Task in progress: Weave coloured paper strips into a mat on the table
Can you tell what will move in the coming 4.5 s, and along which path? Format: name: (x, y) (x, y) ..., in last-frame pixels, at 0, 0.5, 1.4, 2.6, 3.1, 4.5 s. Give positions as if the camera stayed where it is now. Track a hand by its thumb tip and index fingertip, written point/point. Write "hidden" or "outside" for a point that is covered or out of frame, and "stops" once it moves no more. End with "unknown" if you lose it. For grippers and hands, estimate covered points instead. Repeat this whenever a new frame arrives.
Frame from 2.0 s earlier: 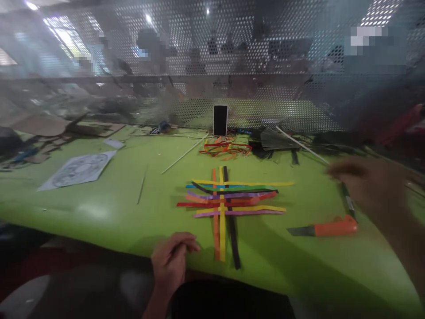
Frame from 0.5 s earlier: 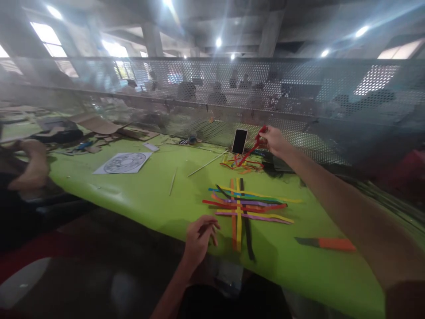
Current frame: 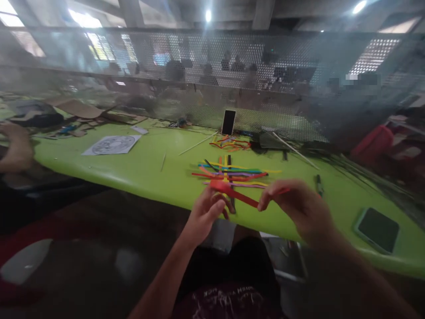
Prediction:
red paper strip: (244, 198) (275, 273) (251, 290) (239, 276) (238, 264) (237, 276)
left hand: (225, 200)/(229, 190) (238, 228)/(236, 241) (261, 294)/(256, 289) (243, 271)/(246, 276) (239, 264)/(241, 269) (236, 269)/(238, 279)
right hand: (278, 193)/(274, 190) (307, 279)/(294, 274) (255, 289)/(252, 297) (249, 268)/(247, 278) (246, 266)/(239, 271) (248, 268)/(245, 277)

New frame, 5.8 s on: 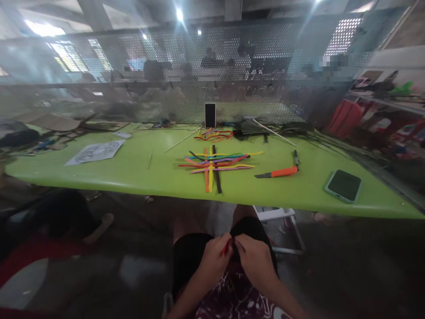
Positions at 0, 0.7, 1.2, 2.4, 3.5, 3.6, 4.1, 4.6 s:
red paper strip: (228, 245) (238, 260) (233, 233) (222, 214) (208, 269) (208, 271) (218, 298) (223, 304)
left hand: (230, 242)/(229, 251) (238, 252)/(227, 279) (229, 219)/(225, 243) (230, 239)/(232, 234) (231, 245)/(234, 250) stops
right hand: (239, 238)/(236, 248) (240, 257)/(248, 266) (235, 235)/(244, 247) (242, 238)/(235, 240) (239, 245)/(230, 249) (241, 246)/(234, 253) (241, 239)/(239, 249) (240, 241)/(237, 251)

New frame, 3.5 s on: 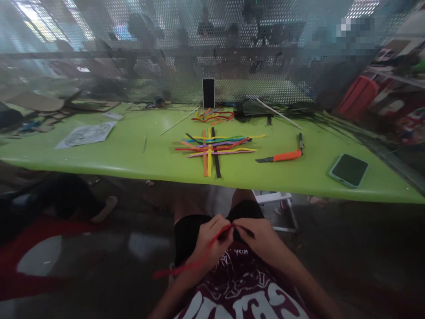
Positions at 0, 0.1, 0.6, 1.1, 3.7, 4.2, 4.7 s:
red paper strip: (207, 248) (207, 250) (217, 272) (221, 278) (197, 230) (217, 204) (225, 210)
right hand: (238, 227)/(229, 231) (239, 228)/(233, 234) (240, 221)/(237, 230) (239, 223)/(236, 232) (214, 216)/(198, 211) (239, 209)/(235, 213) (239, 220)/(235, 215)

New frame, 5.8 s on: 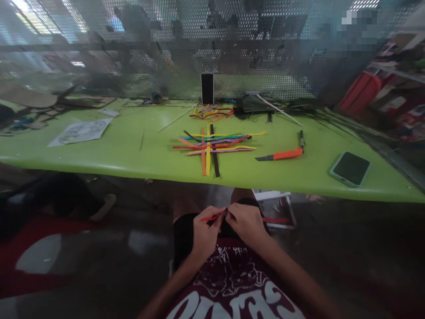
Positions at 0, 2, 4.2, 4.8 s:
red paper strip: (224, 214) (265, 229) (271, 233) (271, 233)
left hand: (225, 212)/(229, 211) (212, 221)/(221, 220) (220, 237)/(226, 243) (225, 237)/(226, 246)
right hand: (230, 210)/(230, 218) (231, 218)/(223, 223) (243, 236)/(237, 243) (239, 234)/(236, 239)

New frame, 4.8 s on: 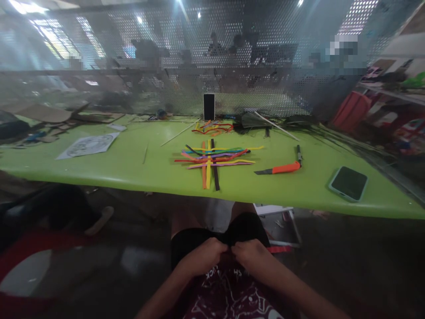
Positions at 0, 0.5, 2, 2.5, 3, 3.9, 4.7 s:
red paper strip: (272, 250) (273, 255) (233, 252) (231, 254) (231, 254) (231, 249) (239, 247)

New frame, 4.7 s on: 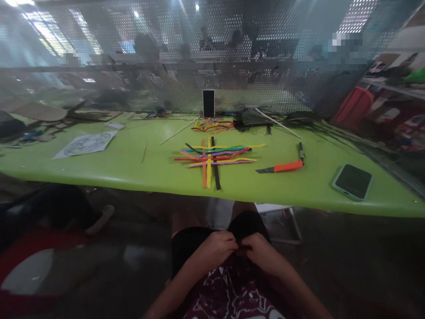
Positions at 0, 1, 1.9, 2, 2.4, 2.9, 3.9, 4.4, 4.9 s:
red paper strip: (240, 246) (240, 243) (236, 235) (233, 226) (238, 179) (241, 154) (240, 167) (240, 170) (239, 171)
left hand: (235, 246)/(236, 253) (230, 241)/(232, 250) (226, 232)/(227, 238) (219, 223)/(221, 228) (197, 171)/(204, 159) (191, 169)/(196, 167) (205, 174)/(209, 169) (210, 180)/(213, 173) (222, 175)/(220, 164)
right hand: (243, 250)/(244, 259) (240, 244)/(240, 253) (235, 235)/(231, 238) (237, 229)/(231, 232) (253, 189)/(248, 190) (249, 163)/(250, 166) (258, 174)/(252, 167) (250, 180)/(244, 173) (248, 179)/(246, 179)

